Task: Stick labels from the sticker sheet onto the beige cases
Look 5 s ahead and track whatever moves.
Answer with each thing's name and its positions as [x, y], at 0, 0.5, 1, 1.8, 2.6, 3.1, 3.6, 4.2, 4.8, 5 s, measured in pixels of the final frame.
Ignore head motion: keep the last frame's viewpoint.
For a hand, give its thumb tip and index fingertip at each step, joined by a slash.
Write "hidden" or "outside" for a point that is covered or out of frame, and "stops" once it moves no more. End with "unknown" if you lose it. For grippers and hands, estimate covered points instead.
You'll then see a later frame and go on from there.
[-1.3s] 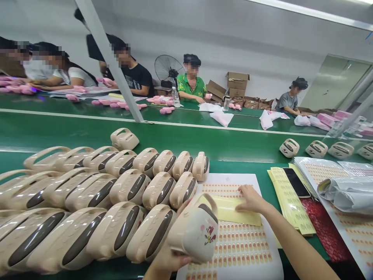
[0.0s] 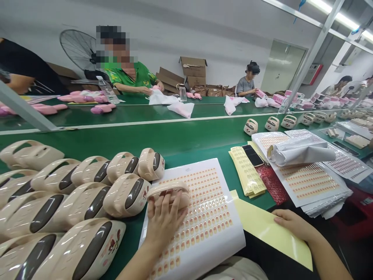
beige case with handle: [168, 194] [165, 190] [153, 209] outside [124, 273] [143, 261] [141, 261] [152, 278] outside outside
blank yellow backing sheet: [272, 232] [240, 209] [239, 198] stops
left hand: [185, 207]/[181, 191] [179, 197]/[175, 179] unknown
right hand: [269, 218]/[268, 226] [225, 186]/[225, 183] [179, 266]/[169, 259] [171, 250]/[181, 260] [177, 242]/[183, 253] [175, 233]/[188, 218] [200, 221]/[202, 197] [179, 235]/[170, 234] [181, 239]/[175, 251] [180, 236]/[180, 250]

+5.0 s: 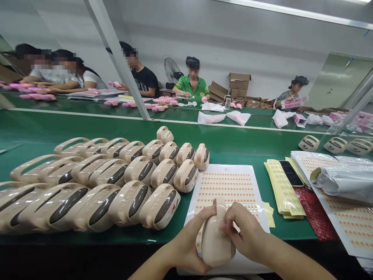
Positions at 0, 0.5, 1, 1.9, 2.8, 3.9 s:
beige case with handle: [218, 239] [212, 236] [217, 224] [243, 140] [248, 144] [248, 144]
beige case with handle: [202, 157] [202, 157] [202, 157] [202, 157] [192, 209] [201, 214]
left hand: [210, 269]/[219, 213] [207, 272]/[216, 212] [214, 260]/[222, 208] unknown
right hand: [228, 222]/[229, 233] [223, 242]/[216, 220] [223, 207]/[217, 192] [230, 141]/[229, 134] [219, 214]/[214, 209] [214, 210]/[218, 220]

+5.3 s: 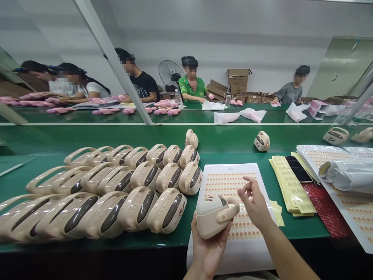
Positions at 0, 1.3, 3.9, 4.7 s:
beige case with handle: [214, 215] [223, 228] [258, 142] [258, 142]
beige case with handle: [192, 138] [192, 138] [212, 205] [212, 192]
white sheet of orange stickers: [235, 206] [235, 206] [237, 202] [235, 198]
left hand: [195, 214]/[217, 203] [226, 248]/[220, 207] [196, 202]/[206, 198] [203, 185]/[203, 183]
right hand: [236, 190]/[239, 181] [232, 225]/[228, 206] [231, 164]/[231, 166] [219, 190]/[221, 194]

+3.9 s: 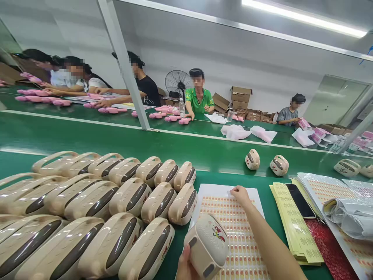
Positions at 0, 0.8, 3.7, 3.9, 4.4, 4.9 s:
beige case with handle: [207, 245] [210, 230] [223, 214] stops
white sheet of orange stickers: [232, 233] [257, 209] stops
left hand: [188, 237]/[199, 229] [201, 220]/[199, 212] unknown
right hand: [230, 187]/[230, 189] [218, 226]/[219, 229] [267, 185]/[269, 175] [271, 179]/[270, 175] [279, 184]/[275, 177] [290, 203]/[286, 191]

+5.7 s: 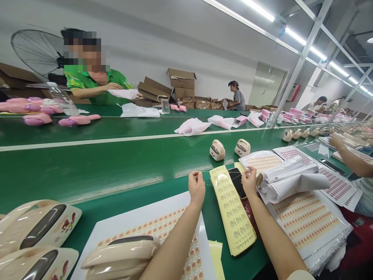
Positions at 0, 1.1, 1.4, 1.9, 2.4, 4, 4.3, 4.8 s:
stack of yellow label sheets: [231, 210] [231, 210] [231, 210] [231, 210] [231, 210] [235, 212] [240, 186] [240, 204]
left hand: [201, 170]/[202, 170] [212, 189]/[212, 196] [215, 191]/[214, 196] [216, 201]/[216, 197] [104, 272]/[84, 249] unknown
right hand: [244, 173]/[246, 168] [243, 187]/[243, 181] [242, 187]/[241, 180] [243, 189]/[244, 186] [247, 225]/[249, 224] [237, 226]/[241, 210] [234, 220]/[243, 194] [252, 212]/[238, 190]

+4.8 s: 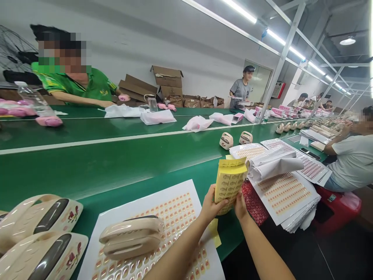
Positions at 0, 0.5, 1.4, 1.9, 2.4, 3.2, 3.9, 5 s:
beige case with handle: [131, 237] [131, 237] [131, 237] [131, 237] [131, 237] [133, 277] outside outside
stack of yellow label sheets: [230, 185] [226, 186] [218, 183] [217, 187] stops
white sheet of orange stickers: [162, 237] [162, 237] [162, 237] [162, 237] [162, 237] [162, 237] [148, 278] outside
left hand: [229, 196]/[223, 185] [232, 199]/[225, 183] [220, 176]/[220, 178] unknown
right hand: [239, 189]/[228, 176] [220, 179]/[221, 144] [222, 191]/[222, 184] [225, 183]/[221, 189] [210, 197]/[212, 185] [135, 240]/[123, 247] [170, 274]/[156, 264] outside

